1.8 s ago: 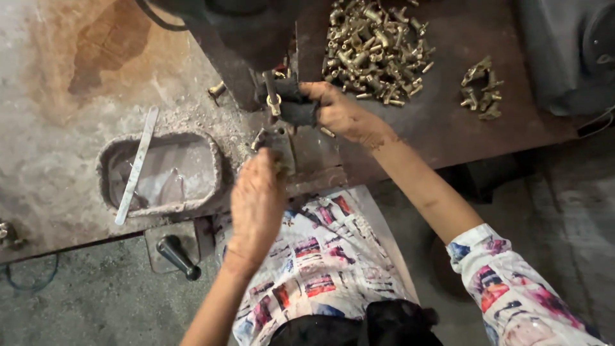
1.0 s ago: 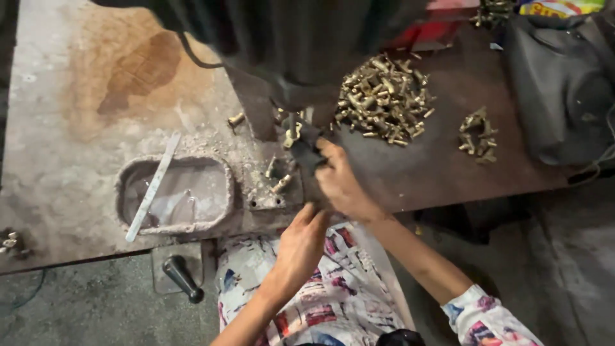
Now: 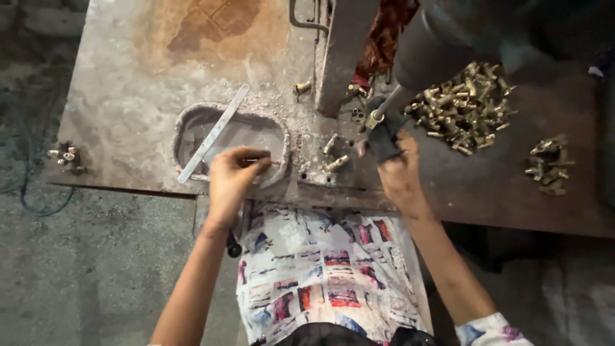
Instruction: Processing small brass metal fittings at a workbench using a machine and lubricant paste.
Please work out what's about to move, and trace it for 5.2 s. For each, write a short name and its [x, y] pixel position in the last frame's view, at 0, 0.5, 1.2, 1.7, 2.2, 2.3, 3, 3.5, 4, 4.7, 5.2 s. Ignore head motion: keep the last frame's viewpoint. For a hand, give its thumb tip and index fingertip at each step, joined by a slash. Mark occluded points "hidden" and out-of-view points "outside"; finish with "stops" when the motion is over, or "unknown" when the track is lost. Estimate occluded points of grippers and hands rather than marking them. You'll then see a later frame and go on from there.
black cloth pad: [383, 136] [383, 139] [381, 138] [382, 140] [377, 141] [384, 146] [370, 157] [370, 141] [356, 139] [368, 131] [370, 128]
brass valve fitting: [375, 118] [373, 121] [370, 120] [367, 123] [362, 126] [371, 136] [461, 185] stops
brass valve fitting: [331, 144] [331, 144] [340, 141] [357, 123] hidden hidden hidden [327, 144] stops
brass valve fitting: [337, 163] [337, 163] [337, 163] [337, 163] [337, 163] [337, 163] [365, 136] [372, 117] [352, 121] [354, 118] [360, 112]
brass valve fitting: hidden hidden hidden hidden hidden hidden hidden hidden hidden [375, 191] [338, 158]
small brass plug: [262, 161] [323, 176] hidden hidden hidden hidden hidden hidden hidden hidden hidden
left hand: [267, 161]/[268, 152] [315, 186]/[315, 178] [338, 151]/[335, 137] [364, 129]/[358, 92] [340, 116]/[344, 100] [327, 135]/[337, 121] [364, 154]/[360, 127] [369, 189]/[378, 171] [446, 182]/[455, 167] [381, 196]/[389, 180] [335, 174]/[341, 149]
right hand: [377, 153]/[376, 133] [379, 163]/[381, 135] [380, 159]/[379, 135] [377, 150]/[371, 131] [379, 157]/[377, 136] [392, 166]/[394, 143] [374, 168]/[366, 145] [377, 155]/[380, 130] [367, 161]/[372, 135] [377, 143]/[378, 116] [380, 145]/[375, 117]

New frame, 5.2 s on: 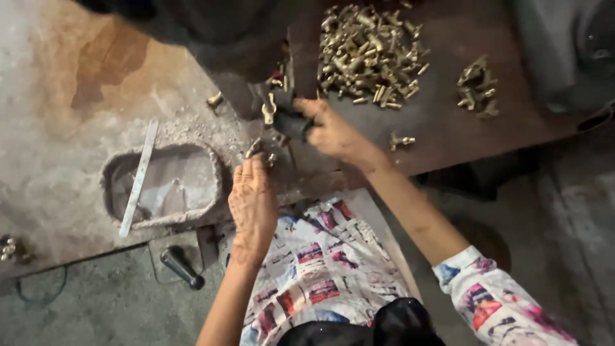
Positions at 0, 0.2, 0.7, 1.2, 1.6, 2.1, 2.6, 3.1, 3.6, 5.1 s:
black cloth pad: [290, 119] [291, 120] [297, 119] [296, 123] [298, 125] [301, 124] [301, 122] [305, 125] [312, 130] [321, 169]
brass valve fitting: [254, 148] [254, 148] [254, 148] [254, 148] [254, 148] [254, 148] [252, 150] [253, 164] hidden [247, 148]
brass valve fitting: [269, 110] [273, 107] [270, 111] [254, 116] [250, 118] [257, 117] [259, 115] [275, 112] [278, 118] [265, 178]
small brass plug: hidden hidden hidden hidden [195, 184] [252, 182] hidden hidden hidden hidden
left hand: [267, 179]/[262, 153] [336, 146]/[336, 132] [326, 186]/[324, 175] [193, 187]/[194, 179] [190, 189]/[190, 181] [249, 193]/[243, 186] [244, 161]/[234, 149] [252, 174]/[240, 154] [236, 147]/[228, 123] [273, 192]/[265, 174]
right hand: [306, 133]/[292, 107] [306, 138]/[298, 109] [314, 140]/[306, 111] [301, 137]/[293, 115] [303, 142]/[291, 124] [308, 147]/[299, 126] [306, 144]/[295, 123] [319, 148]/[317, 130] [305, 139]/[297, 118] [329, 177]/[321, 162]

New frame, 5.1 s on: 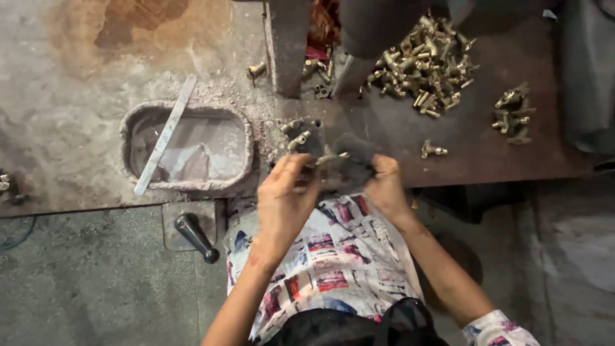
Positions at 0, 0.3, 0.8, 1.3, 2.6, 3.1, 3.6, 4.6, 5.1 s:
black cloth pad: [353, 161] [390, 170] [385, 181] [447, 147] [313, 135] [330, 139] [334, 113] [336, 97] [342, 93]
brass valve fitting: [330, 159] [356, 171] [354, 177] [430, 144] hidden hidden hidden hidden hidden
brass valve fitting: [299, 141] [299, 141] [299, 141] [299, 141] [299, 141] [316, 131] [331, 90] [322, 87] [327, 91]
brass valve fitting: hidden hidden hidden hidden hidden hidden hidden [355, 192] [315, 141]
left hand: [315, 175]/[311, 156] [333, 190]/[328, 174] [343, 198]/[352, 180] [339, 202]/[347, 179] [321, 215]/[328, 201] [318, 140]/[307, 118] [328, 164]/[328, 151] [358, 170]/[359, 153] [309, 166]/[320, 137]
right hand: [358, 171]/[354, 154] [389, 166]/[376, 152] [368, 184]/[367, 165] [454, 162]/[463, 140] [333, 152]/[315, 130] [340, 157]/[336, 125] [344, 132]/[341, 112] [352, 111]/[335, 89] [362, 114]/[343, 88]

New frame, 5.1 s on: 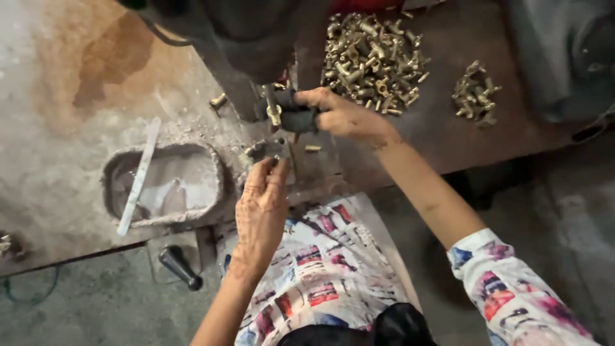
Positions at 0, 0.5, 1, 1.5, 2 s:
black cloth pad: [296, 112] [298, 115] [304, 128] [300, 129] [289, 129]
brass valve fitting: [274, 114] [276, 113] [291, 108] [285, 116] [274, 113]
small brass plug: [312, 148] [256, 175] [183, 210] [183, 195] [184, 182]
left hand: [275, 186]/[279, 158] [323, 155]/[326, 148] [200, 197]/[202, 185] [198, 166]/[193, 163] [197, 188]/[200, 182]
right hand: [317, 129]/[298, 107] [314, 125]/[298, 101] [317, 149]/[316, 126] [308, 150]/[294, 125] [286, 142]/[276, 118]

